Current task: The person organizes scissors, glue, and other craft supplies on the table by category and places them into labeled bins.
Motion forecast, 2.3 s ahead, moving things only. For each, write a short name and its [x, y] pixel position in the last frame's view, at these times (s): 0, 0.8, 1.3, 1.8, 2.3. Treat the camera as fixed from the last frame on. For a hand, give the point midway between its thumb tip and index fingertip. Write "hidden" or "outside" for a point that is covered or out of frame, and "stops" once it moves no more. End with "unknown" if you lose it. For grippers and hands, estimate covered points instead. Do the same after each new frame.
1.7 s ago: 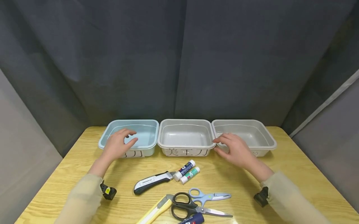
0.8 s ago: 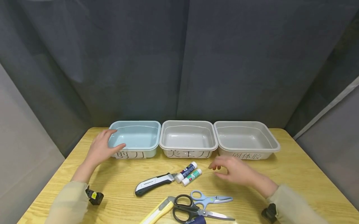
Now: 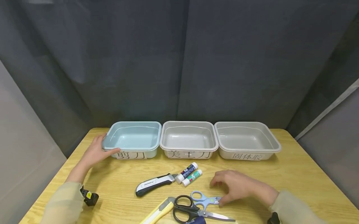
light blue scissors: [209, 200] [208, 198] [205, 191] [202, 186] [199, 177]
right hand: [218, 193] [220, 193] [216, 185] [213, 179] [210, 171]

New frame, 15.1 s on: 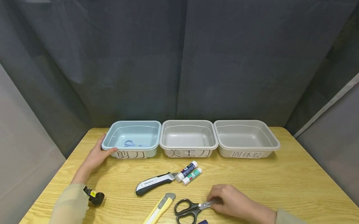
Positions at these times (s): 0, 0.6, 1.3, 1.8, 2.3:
black-handled scissors: [198, 208] [197, 197] [192, 187] [185, 170] [181, 158]
large dark blue glue stick: [203, 223] [203, 223] [190, 220] [184, 213] [179, 202]
right hand: [213, 201] [209, 193] [206, 182] [200, 165] [194, 155]

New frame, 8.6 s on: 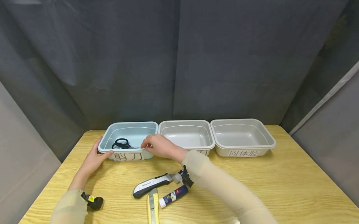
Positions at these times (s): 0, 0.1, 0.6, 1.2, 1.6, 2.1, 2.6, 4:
black and white utility knife: [153, 184] [153, 184] [153, 184] [153, 184] [153, 185] [153, 185] [154, 183] [163, 168]
right hand: [150, 148] [151, 149] [160, 162] [166, 176] [166, 179] [166, 179] [167, 178] [175, 162]

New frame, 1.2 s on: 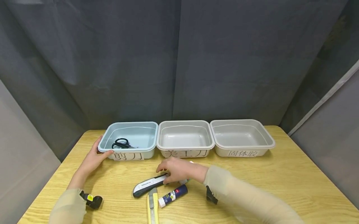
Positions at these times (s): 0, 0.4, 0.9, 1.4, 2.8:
black and white utility knife: [153, 184] [153, 184] [152, 185] [154, 183] [163, 168]
right hand: [166, 176] [166, 179] [166, 179] [167, 177] [174, 161]

